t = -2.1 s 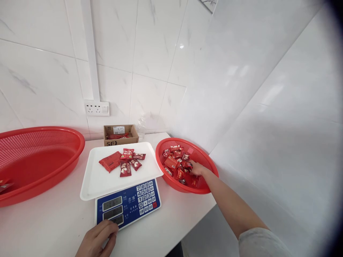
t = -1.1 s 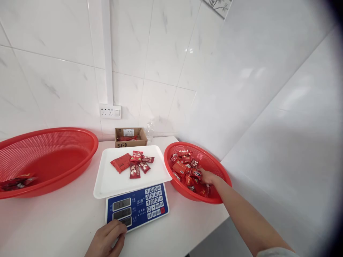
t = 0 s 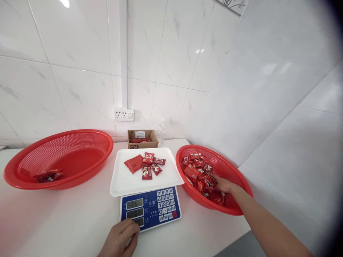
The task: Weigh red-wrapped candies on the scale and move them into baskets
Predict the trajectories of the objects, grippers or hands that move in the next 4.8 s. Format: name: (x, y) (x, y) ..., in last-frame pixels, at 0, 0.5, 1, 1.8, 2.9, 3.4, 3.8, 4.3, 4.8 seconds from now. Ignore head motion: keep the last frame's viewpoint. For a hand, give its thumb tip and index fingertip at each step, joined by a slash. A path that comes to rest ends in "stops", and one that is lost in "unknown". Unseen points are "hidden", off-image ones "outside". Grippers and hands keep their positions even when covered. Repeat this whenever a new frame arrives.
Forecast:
handful of red wrapped candies: hidden hidden (217, 173) (163, 206) (159, 209) (157, 213) (157, 218) (158, 221) (168, 225)
red candy packet with white picture: hidden hidden hidden (162, 233) (144, 236) (144, 245) (145, 246) (143, 244) (142, 225)
left hand: (136, 230)/(140, 236) (136, 230)/(140, 235) (136, 230)/(140, 236) (160, 233)/(160, 210) (144, 213)/(146, 205) (148, 215)/(149, 206) (150, 218)/(147, 207) (147, 215)/(148, 206) (142, 215)/(138, 193)

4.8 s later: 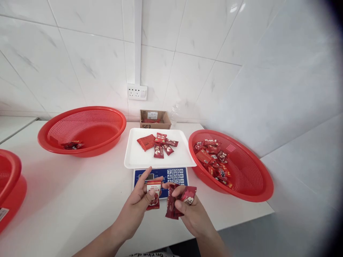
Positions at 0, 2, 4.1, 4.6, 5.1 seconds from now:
flat red packet: (146, 142) (146, 142) (148, 141) (124, 133) (101, 156)
handful of red wrapped candies: (179, 199) hidden hidden hidden (171, 207)
red plastic basket: (8, 180) (17, 184) (57, 152) stops
left hand: (154, 187)/(150, 168) (56, 154)/(76, 145) (149, 147)/(148, 134) (120, 136)/(126, 131) (153, 156)/(169, 155)

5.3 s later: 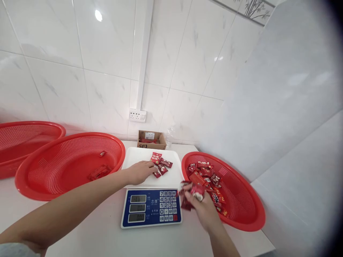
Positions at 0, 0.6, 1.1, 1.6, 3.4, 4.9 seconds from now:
handful of red wrapped candies: (191, 193) (180, 156) (181, 158) (182, 157) (185, 155) (162, 163)
left hand: (150, 173)/(159, 174) (118, 154)/(118, 153) (162, 165)/(161, 160) (124, 153)/(124, 148) (119, 162)/(119, 158) (136, 168)/(139, 161)
right hand: (184, 192)/(182, 191) (177, 156)/(176, 155) (177, 156)/(176, 156) (177, 156)/(176, 156) (181, 155)/(181, 155) (165, 163)/(161, 156)

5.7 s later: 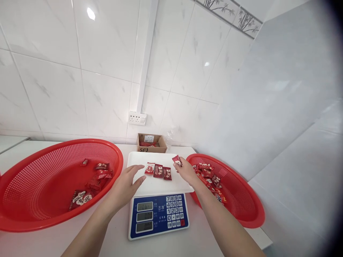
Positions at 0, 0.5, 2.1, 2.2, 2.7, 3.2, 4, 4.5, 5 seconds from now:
handful of red wrapped candies: (163, 170) (161, 171) (161, 179) (159, 180) (162, 179) stops
red and black snack packet: hidden hidden hidden hidden hidden (216, 183) (168, 180) (203, 164) hidden
left hand: (144, 175)/(144, 167) (144, 174)/(145, 166) (147, 180)/(149, 172) (147, 181)/(148, 172) (148, 181)/(148, 172) (148, 181)/(148, 172) (160, 184)/(163, 181) (154, 178)/(153, 177) (158, 183)/(156, 181)
right hand: (173, 163)/(172, 159) (167, 173)/(165, 165) (151, 178)/(151, 171) (156, 174)/(155, 167) unknown

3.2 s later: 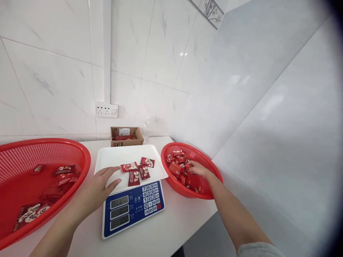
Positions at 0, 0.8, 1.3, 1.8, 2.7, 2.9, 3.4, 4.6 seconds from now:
red and black snack packet: (188, 166) (139, 172) (174, 152) hidden hidden hidden hidden hidden
orange-red wrapped candy: hidden hidden hidden hidden (183, 171) (168, 154) (140, 162) (137, 159)
orange-red wrapped candy: hidden hidden hidden hidden hidden hidden (146, 164) (144, 176)
left hand: (120, 177)/(120, 168) (129, 178)/(134, 174) (123, 174)/(124, 172) (128, 178)/(127, 175) (126, 177)/(127, 176) (125, 178)/(127, 177) (121, 176)/(125, 174) (121, 178)/(125, 175)
right hand: (186, 165)/(186, 164) (133, 185)/(131, 162) (169, 150)/(174, 139) (184, 174)/(185, 175) (181, 169)/(184, 171) (170, 156)/(169, 159) (143, 158)/(141, 156) (146, 178)/(143, 172)

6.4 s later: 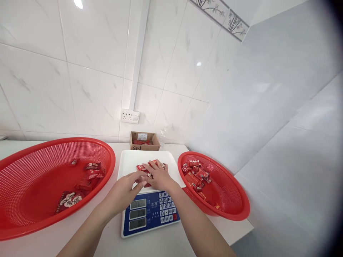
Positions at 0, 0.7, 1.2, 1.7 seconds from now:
left hand: (144, 181)/(148, 178) (145, 179)/(149, 177) (153, 174)/(152, 169) (147, 165)/(150, 166)
right hand: (142, 177)/(142, 164) (184, 205)/(181, 199) (187, 207)/(182, 203) (188, 207)/(182, 203)

